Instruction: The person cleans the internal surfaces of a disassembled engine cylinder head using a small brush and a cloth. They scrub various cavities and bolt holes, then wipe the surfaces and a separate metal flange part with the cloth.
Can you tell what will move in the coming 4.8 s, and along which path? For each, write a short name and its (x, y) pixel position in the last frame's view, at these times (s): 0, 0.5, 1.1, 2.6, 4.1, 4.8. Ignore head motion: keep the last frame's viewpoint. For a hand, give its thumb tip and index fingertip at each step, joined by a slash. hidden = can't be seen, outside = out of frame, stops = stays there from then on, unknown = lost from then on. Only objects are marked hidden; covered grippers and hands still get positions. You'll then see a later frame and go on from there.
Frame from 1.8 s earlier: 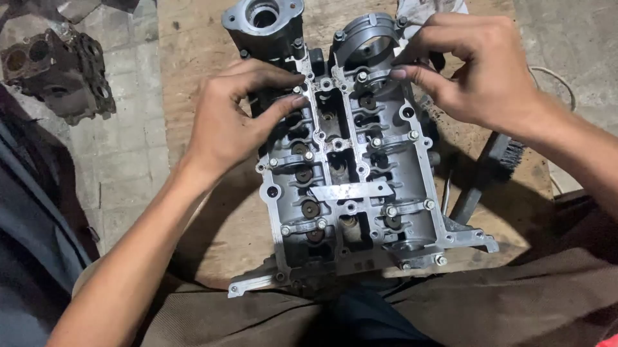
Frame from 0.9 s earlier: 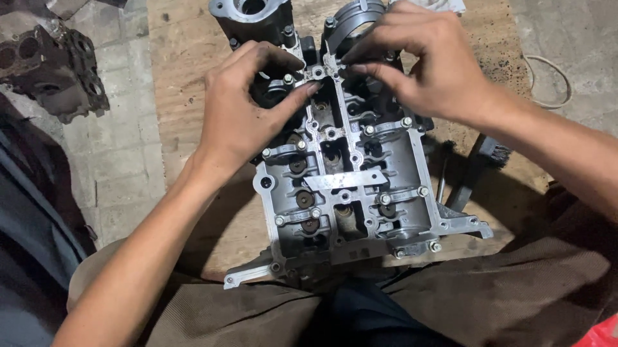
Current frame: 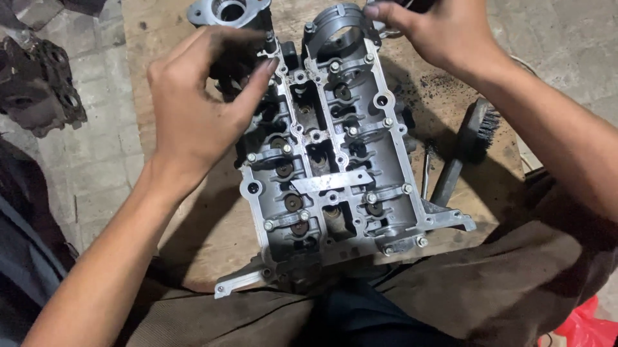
flat metal scraper blade: (333, 181) (333, 181) (333, 181) (318, 173) (305, 165) (301, 164)
left hand: (271, 62)/(264, 37) (299, 36)/(295, 23) (290, 49)/(274, 44) (265, 168)/(257, 156) (264, 167)/(247, 160) (265, 171)/(249, 156)
right hand: (372, 10)/(380, 2) (389, 10)/(386, 7) (447, 117)/(434, 109) (343, 189)/(329, 173) (327, 185)/(312, 165) (321, 186)/(311, 175)

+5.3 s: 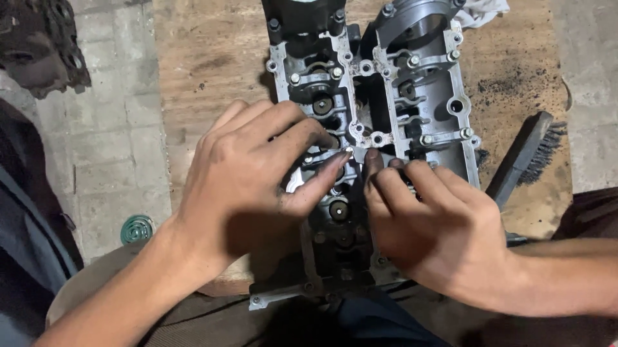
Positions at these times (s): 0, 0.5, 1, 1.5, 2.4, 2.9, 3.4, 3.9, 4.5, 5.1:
flat metal scraper blade: (377, 157) (379, 169) (383, 149) (380, 157) (378, 160) (378, 166) (384, 152) (386, 146) (382, 152) (393, 94)
left hand: (337, 158)/(320, 136) (345, 162)/(319, 147) (339, 169)/(323, 140) (338, 163)/(321, 139) (336, 164)/(318, 142) (336, 168)/(321, 138) (342, 168)/(322, 139) (340, 166)/(319, 141) (337, 170)/(318, 140) (327, 143)/(317, 124)
right hand: (391, 189)/(375, 169) (394, 190)/(379, 181) (395, 180)/(380, 167) (396, 179)/(383, 176) (392, 177)/(387, 171) (388, 183)/(388, 185) (403, 173)/(389, 158) (401, 167)/(388, 151) (396, 179)/(376, 160) (444, 96)/(416, 80)

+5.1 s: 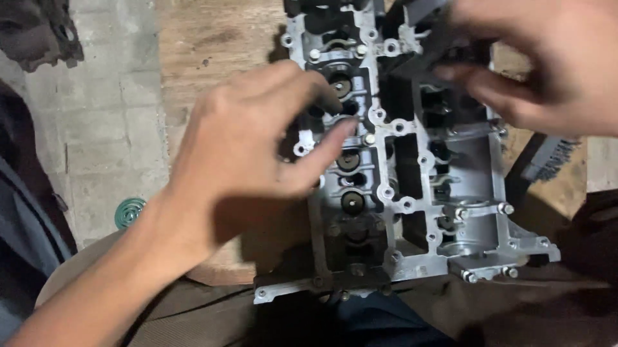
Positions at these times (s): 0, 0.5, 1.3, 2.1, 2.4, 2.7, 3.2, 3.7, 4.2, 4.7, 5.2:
flat metal scraper blade: (417, 67) (390, 111) (385, 115) (382, 114) (380, 110) (383, 109) (397, 102) (389, 125) (380, 126) (395, 96) (391, 91)
left hand: (344, 119)/(334, 96) (365, 172)/(376, 83) (359, 143)/(382, 99) (358, 145)/(382, 101) (358, 146)/(383, 96) (358, 144)/(387, 96) (355, 145)/(383, 94) (359, 167)/(375, 58) (354, 130)/(352, 54) (322, 93)/(341, 42) (328, 94)/(348, 39)
right hand: (475, 72)/(446, 52) (429, 112)/(409, 87) (430, 116)/(409, 96) (435, 113)/(408, 81) (435, 111)/(411, 76) (436, 111)/(416, 75) (442, 111)/(416, 74) (420, 141)/(410, 125) (415, 134)/(413, 134) (421, 107)/(413, 105) (425, 109)/(419, 100)

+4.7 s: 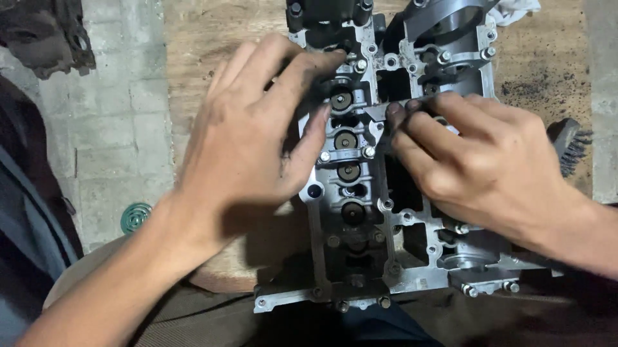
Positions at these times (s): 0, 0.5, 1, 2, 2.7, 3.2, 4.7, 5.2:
flat metal scraper blade: (392, 110) (388, 105) (389, 92) (448, 66) (387, 76) (385, 74) (409, 20) (388, 63)
left hand: (318, 106)/(335, 58) (322, 107)/(342, 55) (317, 105)/(343, 51) (308, 97)/(334, 47) (311, 108)/(343, 53) (315, 108)/(347, 55) (320, 109)/(352, 49) (324, 108)/(345, 51)
right hand: (418, 121)/(409, 119) (422, 123)/(416, 114) (422, 106)/(410, 96) (496, 109)/(460, 52) (426, 90)/(416, 89) (437, 86)/(423, 91) (441, 47)/(434, 24) (436, 67)/(425, 54)

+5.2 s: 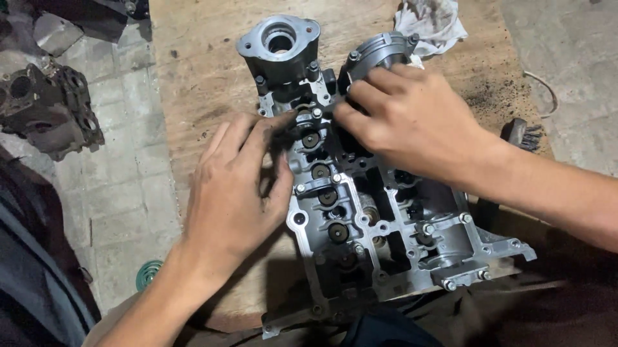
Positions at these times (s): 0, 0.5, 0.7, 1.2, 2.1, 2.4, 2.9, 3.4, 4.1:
flat metal scraper blade: (330, 110) (371, 94) (351, 119) (351, 113) (344, 107) (343, 107) (346, 94) (381, 43) (327, 98)
left hand: (281, 157)/(287, 114) (287, 167)/(293, 121) (290, 173)/(297, 122) (291, 172)/(296, 124) (293, 176)/(293, 123) (294, 179)/(294, 125) (317, 190)/(316, 138) stops
right hand: (368, 107)/(356, 99) (392, 87)/(402, 96) (378, 131)/(382, 129) (369, 122)/(374, 120) (370, 119)/(372, 117) (372, 122)/(369, 116) (374, 110)/(370, 106) (414, 48)/(400, 33) (356, 105)/(350, 98)

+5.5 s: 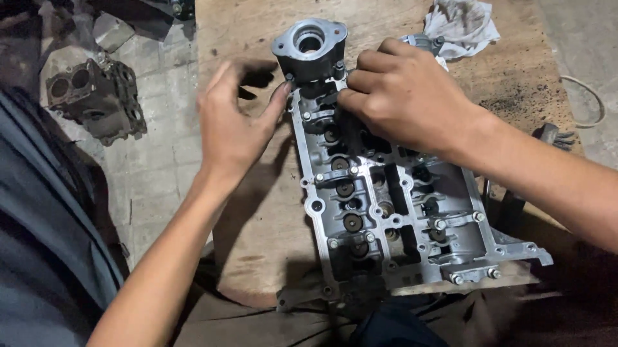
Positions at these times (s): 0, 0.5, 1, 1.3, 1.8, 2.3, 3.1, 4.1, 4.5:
flat metal scraper blade: (341, 87) (337, 87) (331, 102) stops
left hand: (285, 88)/(273, 70) (286, 85)/(283, 82) (289, 87)/(285, 89) (294, 84)/(287, 82) (296, 86)/(287, 81) (299, 90)/(292, 81) (275, 67)/(283, 44) (283, 64)/(284, 52) (284, 59)/(284, 54)
right hand: (353, 97)/(357, 96) (347, 101)/(360, 102) (360, 68)/(350, 55) (350, 69)/(353, 61) (357, 67)/(357, 60) (359, 68)/(352, 56) (368, 47)/(354, 22) (346, 42)/(334, 32) (346, 45)/(336, 34)

